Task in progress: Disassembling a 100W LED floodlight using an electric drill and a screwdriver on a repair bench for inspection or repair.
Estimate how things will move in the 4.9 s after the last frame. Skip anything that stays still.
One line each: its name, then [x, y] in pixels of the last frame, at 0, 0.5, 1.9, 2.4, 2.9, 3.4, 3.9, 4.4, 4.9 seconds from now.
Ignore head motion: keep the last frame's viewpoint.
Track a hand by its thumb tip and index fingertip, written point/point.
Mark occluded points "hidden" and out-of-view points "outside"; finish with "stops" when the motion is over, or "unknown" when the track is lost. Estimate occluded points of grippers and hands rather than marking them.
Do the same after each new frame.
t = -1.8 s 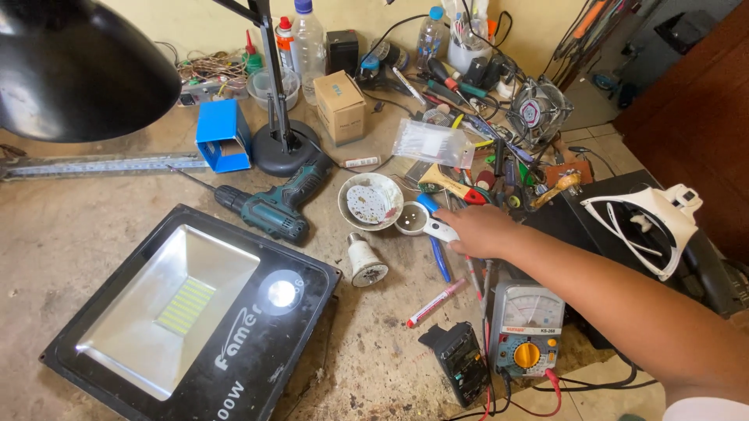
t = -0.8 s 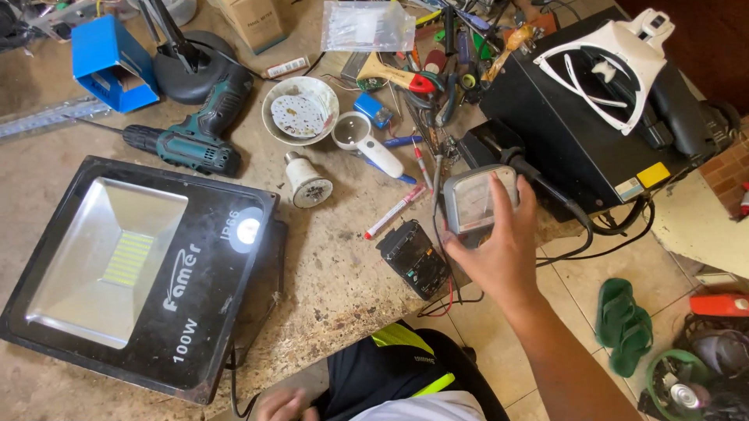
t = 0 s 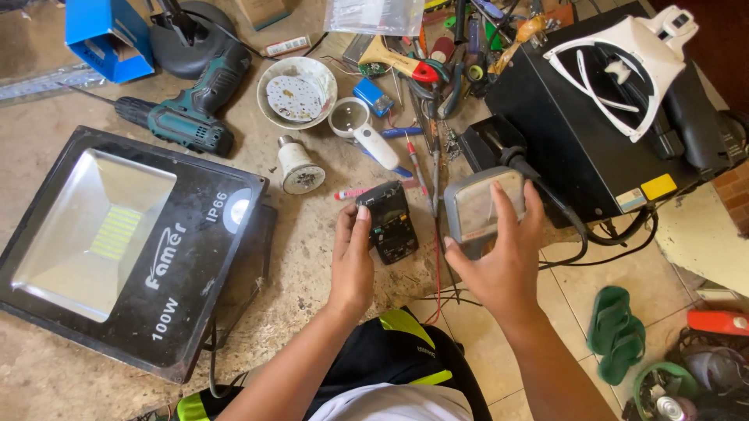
small black digital multimeter: [389, 222] [410, 206] stops
black 100W LED floodlight: [131, 251] [131, 251] [176, 147] [87, 226] stops
left hand: [364, 213]/[372, 209] [358, 256]/[356, 229] outside outside outside [290, 333]/[263, 332] [286, 310]/[259, 290] [289, 304]/[262, 283] [299, 292]/[284, 282]
right hand: [453, 241]/[497, 189] [450, 241]/[484, 196] [286, 167]/[280, 158] [102, 371]/[133, 323] [295, 314]/[292, 295] [309, 309]/[308, 296] [303, 302]/[303, 287] [301, 282]/[304, 269] [300, 285]/[316, 275]

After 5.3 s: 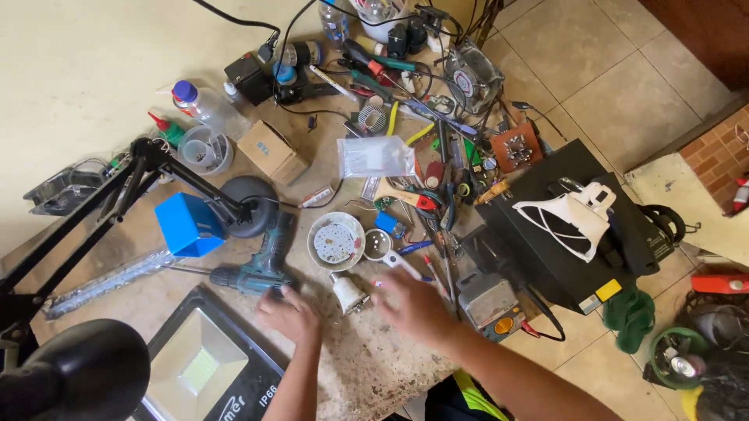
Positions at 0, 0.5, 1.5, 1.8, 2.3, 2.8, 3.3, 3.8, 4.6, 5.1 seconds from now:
clear plastic bag: [376, 157] [370, 154] [315, 89] [287, 61] [295, 66] stops
paintbrush with red-tipped wooden handle: [396, 193] [396, 193] [396, 193] [396, 193] [386, 187] [389, 168] [401, 148] [401, 155] stops
white bowl with LED disc: [336, 241] [336, 241] [336, 241] [336, 241] [336, 241] [336, 241] [336, 241] [340, 224] [325, 131] [321, 133]
left hand: [282, 287]/[271, 291] [279, 278]/[243, 287] stops
right hand: [378, 293]/[372, 277] [389, 154]/[407, 135] [319, 71]/[319, 81] [306, 62]/[293, 31] [400, 206]/[403, 181] [411, 175]/[417, 157] [398, 184]/[407, 158] [358, 206]/[356, 202] [349, 140]/[352, 142] [344, 142]/[343, 140]

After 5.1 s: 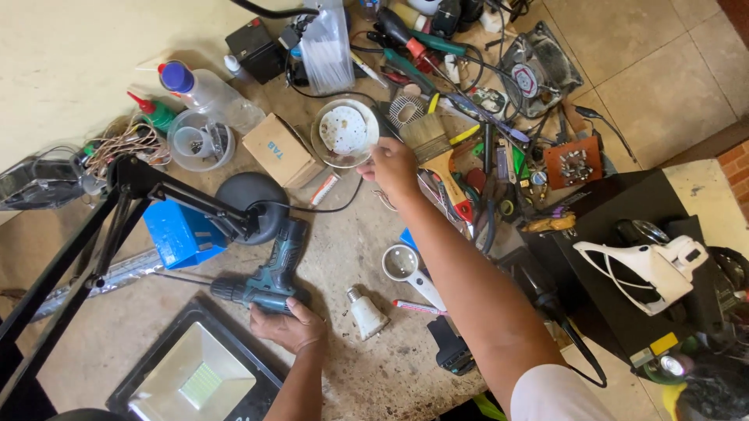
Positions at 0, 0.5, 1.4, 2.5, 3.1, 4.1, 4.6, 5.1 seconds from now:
paintbrush with red-tipped wooden handle: [435, 160] [435, 160] [435, 160] [435, 160] [435, 160] [472, 121] [449, 155] [504, 120]
white LED bulb body: [366, 313] [366, 313] [366, 313] [366, 313] [362, 238] [326, 241] stops
right hand: [374, 147]/[371, 143] [469, 158]/[458, 143] [475, 190]/[474, 176] [379, 270]/[392, 237] [358, 263]/[370, 239] [465, 179]/[476, 189] [461, 201]/[468, 187] [483, 183]/[493, 172]

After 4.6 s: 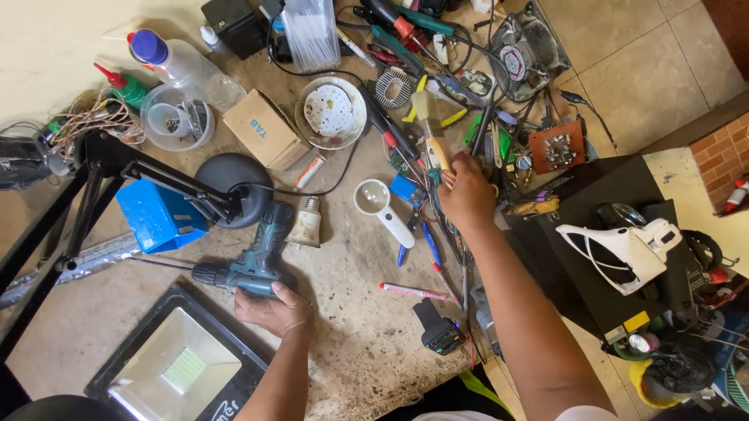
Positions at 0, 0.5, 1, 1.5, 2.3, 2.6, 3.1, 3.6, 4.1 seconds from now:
paintbrush with red-tipped wooden handle: [432, 138] [486, 102] [382, 166] [383, 175] stops
small screwdriver with dark red handle: hidden hidden hidden hidden outside outside [379, 88] [356, 299] [364, 316]
right hand: [443, 185]/[451, 171] [465, 166]/[475, 155] [389, 203]/[403, 185] [427, 166]/[427, 149] outside outside outside [359, 308]/[353, 292] [370, 318]/[364, 312]

